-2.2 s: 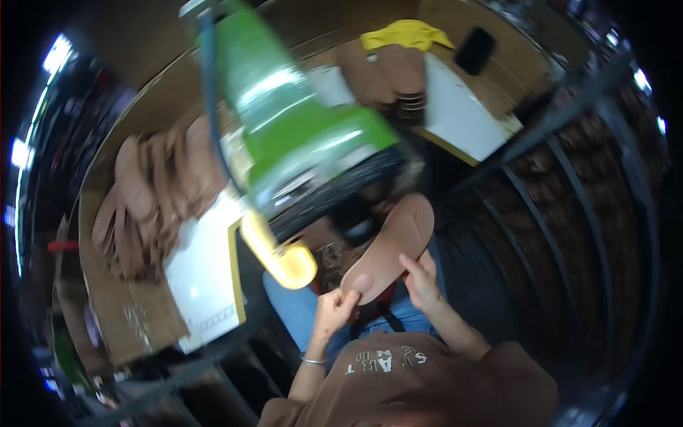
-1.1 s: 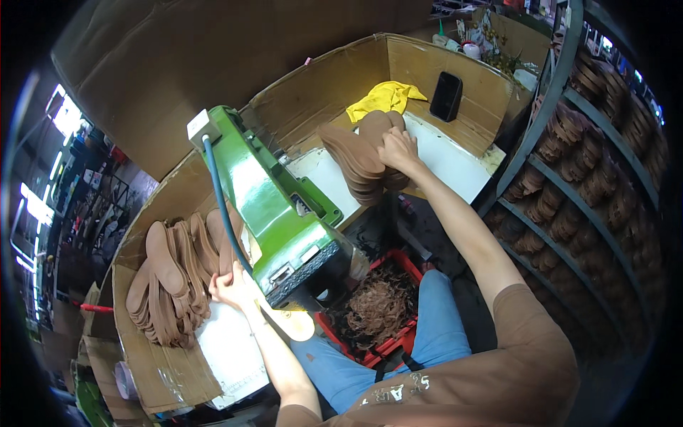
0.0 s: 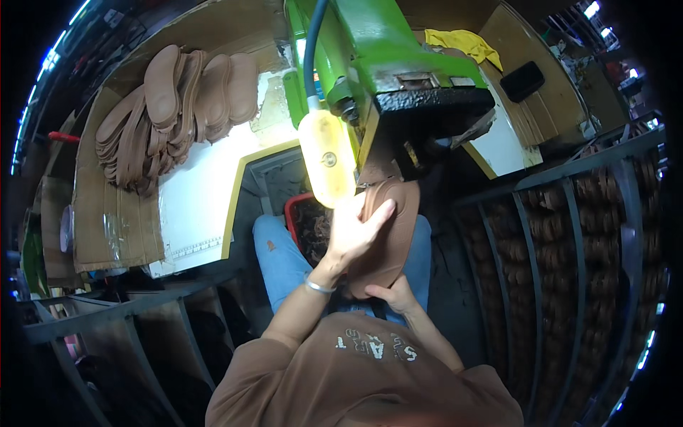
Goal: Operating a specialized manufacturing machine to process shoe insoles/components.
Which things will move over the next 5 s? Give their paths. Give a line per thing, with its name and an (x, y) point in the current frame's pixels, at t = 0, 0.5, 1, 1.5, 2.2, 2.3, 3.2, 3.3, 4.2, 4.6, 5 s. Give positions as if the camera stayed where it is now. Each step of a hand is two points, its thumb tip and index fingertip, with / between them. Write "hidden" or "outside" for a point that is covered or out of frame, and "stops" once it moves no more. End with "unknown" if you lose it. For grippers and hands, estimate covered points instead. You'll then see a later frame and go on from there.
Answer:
brown shoe insole: (384, 237) (411, 214) (345, 233) (380, 240) (380, 214) (354, 216) (541, 132) (511, 70) (459, 56) stops
brown shoe insole: (243, 88) (243, 88) (243, 88) (243, 88) (243, 88) (243, 88) (243, 88) (240, 87) (312, 216) (397, 246) (390, 236)
left hand: (390, 206)/(387, 199) (369, 215)/(365, 200) (292, 261)/(293, 244) (371, 215)/(366, 200) (326, 215)/(321, 201) (297, 217)/(293, 202) (266, 123)/(254, 117) (253, 116)/(233, 112) (281, 257)/(259, 223) (370, 260)/(372, 197) (388, 203)/(387, 194)
right hand: (369, 287)/(370, 267) (469, 217)/(473, 206) (399, 205)/(404, 189) (371, 281)/(377, 251) (447, 172)/(447, 163) (423, 187)/(423, 173) (575, 162)/(588, 161) (533, 111)/(555, 111) (388, 210)/(383, 201) (445, 255)/(438, 242) (395, 285)/(398, 266)

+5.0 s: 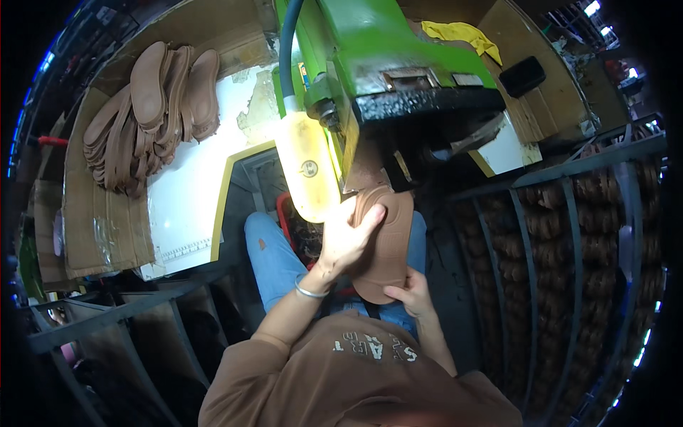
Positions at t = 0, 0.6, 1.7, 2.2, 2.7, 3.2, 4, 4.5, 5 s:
brown shoe insole: (383, 243) (417, 213) (335, 233) (356, 249) (378, 254) (373, 251) (359, 254) (367, 257) (406, 229)
left hand: (381, 206)/(381, 196) (374, 219)/(364, 200) (311, 222)/(300, 209) (351, 255)/(344, 229) (356, 222)/(358, 221) (367, 206)/(364, 212) (358, 215)/(355, 210) (361, 215)/(358, 211) (359, 225)/(351, 200)
right hand: (389, 288)/(392, 268) (481, 193)/(481, 178) (420, 177)/(424, 169) (360, 204)/(373, 187) (379, 307)/(377, 287) (355, 312)/(352, 286) (356, 319)/(349, 301) (363, 324)/(356, 306) (474, 244)/(473, 230)

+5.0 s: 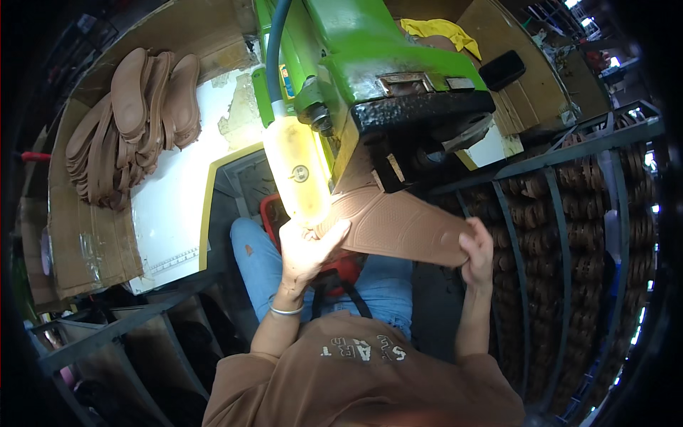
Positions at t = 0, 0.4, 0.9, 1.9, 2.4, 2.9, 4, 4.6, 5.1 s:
brown shoe insole: (395, 227) (346, 226) (324, 249) (354, 226) (373, 241) (408, 244) (512, 125) (490, 34) (461, 104)
left hand: (346, 225)/(337, 200) (304, 247)/(293, 221) (311, 293)/(304, 277) (264, 252)/(255, 246) (354, 283)/(349, 266) (344, 224)/(337, 212) (181, 125)/(176, 118) (182, 128)/(175, 133) (215, 123)/(197, 126)
right hand: (461, 237)/(459, 224) (423, 176)/(419, 166) (340, 209)/(349, 167) (388, 190)/(401, 173) (336, 209)/(372, 169) (360, 201)/(394, 172) (484, 139)/(495, 143) (470, 67)/(479, 66) (452, 113)/(465, 97)

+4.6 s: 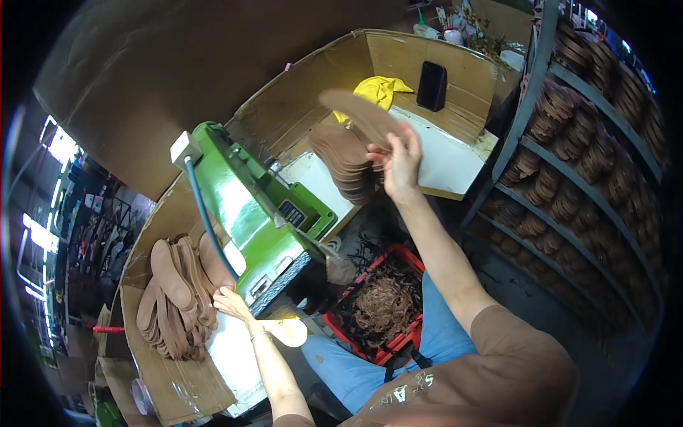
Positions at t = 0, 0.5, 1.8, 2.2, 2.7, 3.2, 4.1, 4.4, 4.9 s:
brown shoe insole: (363, 116) (420, 156) (392, 171) stops
brown shoe insole: (216, 262) (224, 261) (390, 317) (399, 312) (360, 318) (352, 341) (385, 301) (343, 328) (395, 288)
left hand: (228, 286)/(225, 291) (251, 276)/(238, 282) (379, 297)/(379, 289) (366, 312)/(357, 297) (330, 339)/(326, 326) (356, 341)/(351, 329) (347, 315)/(341, 308) (309, 342)/(301, 331) (362, 309)/(346, 296)
right hand: (390, 135)/(401, 122) (424, 163)/(425, 142) (403, 353)/(399, 335) (457, 314)/(458, 297) (408, 269)/(407, 254) (350, 306)/(346, 290) (417, 236)/(417, 225) (375, 279)/(369, 262) (431, 215)/(428, 211)

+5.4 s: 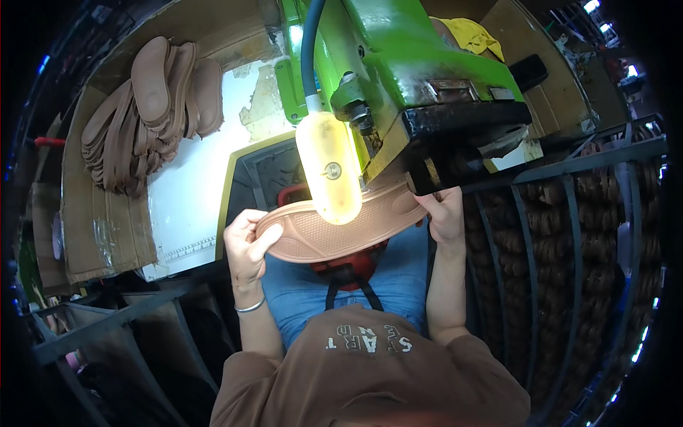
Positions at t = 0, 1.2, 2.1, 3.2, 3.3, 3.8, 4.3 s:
brown shoe insole: (341, 226) (341, 245) (419, 221) (490, 158) (497, 128) (496, 120) (502, 123)
brown shoe insole: (150, 80) (150, 80) (150, 80) (150, 80) (150, 80) (141, 82) (329, 232)
left hand: (277, 226)/(270, 217) (324, 246)/(309, 238) (376, 221)/(366, 194) (410, 208)/(411, 194) (384, 201)/(385, 195) (167, 100)/(135, 103) (281, 265)/(263, 226)
right hand: (415, 188)/(414, 181) (357, 195)/(379, 184) (474, 220)/(474, 213) (486, 165)/(489, 155) (498, 132)/(497, 127) (500, 127)/(509, 129) (408, 225)/(407, 205)

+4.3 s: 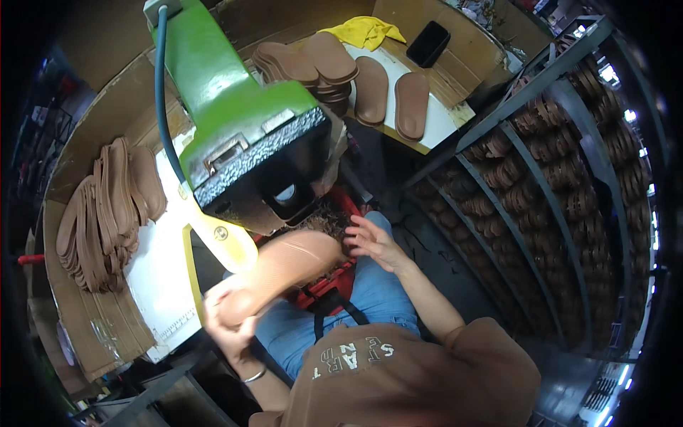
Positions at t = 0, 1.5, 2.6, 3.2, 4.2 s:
brown shoe insole: (280, 274) (282, 263) (341, 244) (252, 272) (426, 100)
left hand: (251, 317)/(226, 288) (251, 284)/(245, 266) (310, 248)/(297, 229) (227, 281)/(220, 266) (149, 203)/(128, 200)
right hand: (357, 238)/(354, 220) (349, 219)/(353, 200) (418, 220)/(416, 208) (325, 213)/(318, 189) (431, 117)/(449, 110)

